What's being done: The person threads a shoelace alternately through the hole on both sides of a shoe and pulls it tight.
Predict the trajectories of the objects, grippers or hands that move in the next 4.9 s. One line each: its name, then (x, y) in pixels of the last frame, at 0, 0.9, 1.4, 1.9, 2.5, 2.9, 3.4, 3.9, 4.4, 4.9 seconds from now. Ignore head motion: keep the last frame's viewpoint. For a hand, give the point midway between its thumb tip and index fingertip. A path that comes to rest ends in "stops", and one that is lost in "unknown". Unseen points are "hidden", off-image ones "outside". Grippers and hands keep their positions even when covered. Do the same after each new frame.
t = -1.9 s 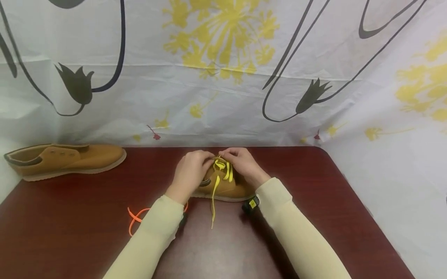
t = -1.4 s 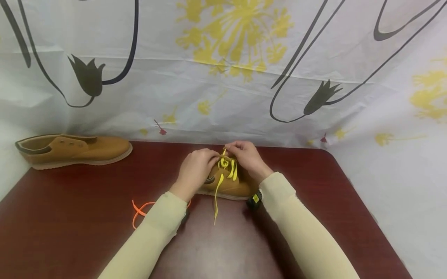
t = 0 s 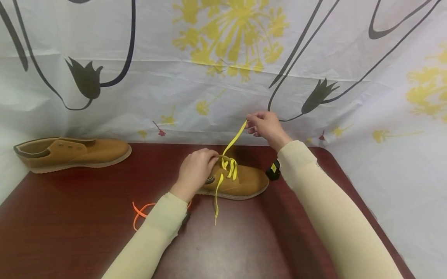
tan shoe: (228, 181) (226, 180) (225, 179) (226, 179) (243, 178) (263, 173) (284, 168) (300, 163) (302, 160) (303, 161)
yellow shoelace: (228, 163) (228, 167) (228, 167) (228, 167) (247, 167) (267, 162) (289, 158) (304, 153) (308, 151) (309, 150)
left hand: (222, 158) (218, 158) (204, 172) (205, 173) (224, 174) (245, 170) (267, 163) (274, 161) (258, 174) (190, 157)
right hand: (250, 118) (257, 146) (249, 176) (239, 181) (257, 179) (276, 175) (296, 171) (310, 162) (313, 161) (318, 150)

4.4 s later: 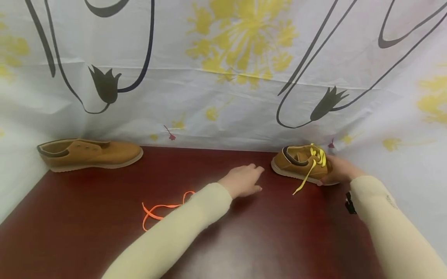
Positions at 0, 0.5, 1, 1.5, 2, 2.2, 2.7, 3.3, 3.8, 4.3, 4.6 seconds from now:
tan shoe: (89, 154) (89, 154) (89, 154) (92, 155) (94, 156) (96, 155) (106, 160) (148, 169) (194, 174) (209, 178) (220, 182)
left hand: (265, 179) (199, 161) (114, 157) (92, 159) (94, 152) (94, 156) (111, 161) (153, 166) (201, 175) (212, 178) (208, 178)
right hand: (322, 168) (327, 157) (272, 179) (217, 191) (199, 184) (196, 182) (189, 184) (192, 180) (204, 174) (219, 178) (234, 182)

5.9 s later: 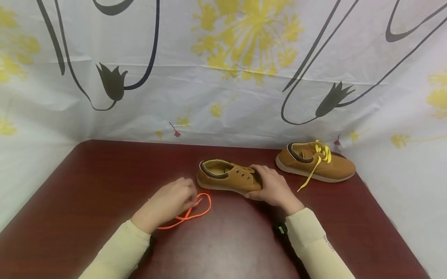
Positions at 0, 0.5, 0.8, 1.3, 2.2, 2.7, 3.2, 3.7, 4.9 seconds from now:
orange shoelace: (193, 211) (192, 211) (198, 212) (214, 215) (195, 204) (196, 205) (195, 205) (195, 205) (228, 197)
left hand: (197, 206) (210, 191) (225, 184) (241, 183) (244, 190) (244, 190) (248, 186) (248, 185) (238, 172)

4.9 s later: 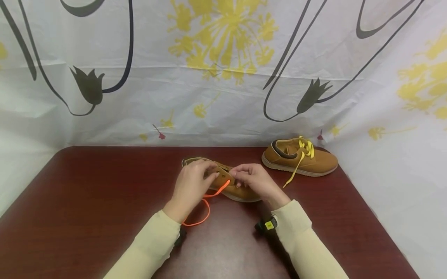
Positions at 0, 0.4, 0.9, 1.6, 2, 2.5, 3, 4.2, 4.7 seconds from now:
orange shoelace: (210, 196) (211, 196) (214, 191) (212, 193) (213, 193) (213, 192) (212, 192) (227, 180) hidden
right hand: (235, 174) (235, 175) (243, 161) (230, 170) (228, 178) (229, 172) (234, 163) (269, 93) unknown

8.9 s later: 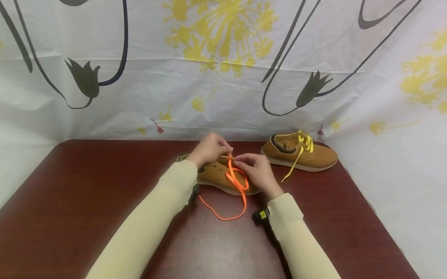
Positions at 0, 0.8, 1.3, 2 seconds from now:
orange shoelace: (237, 182) (231, 177) (230, 172) hidden
left hand: (235, 150) (229, 121) (227, 96) unknown

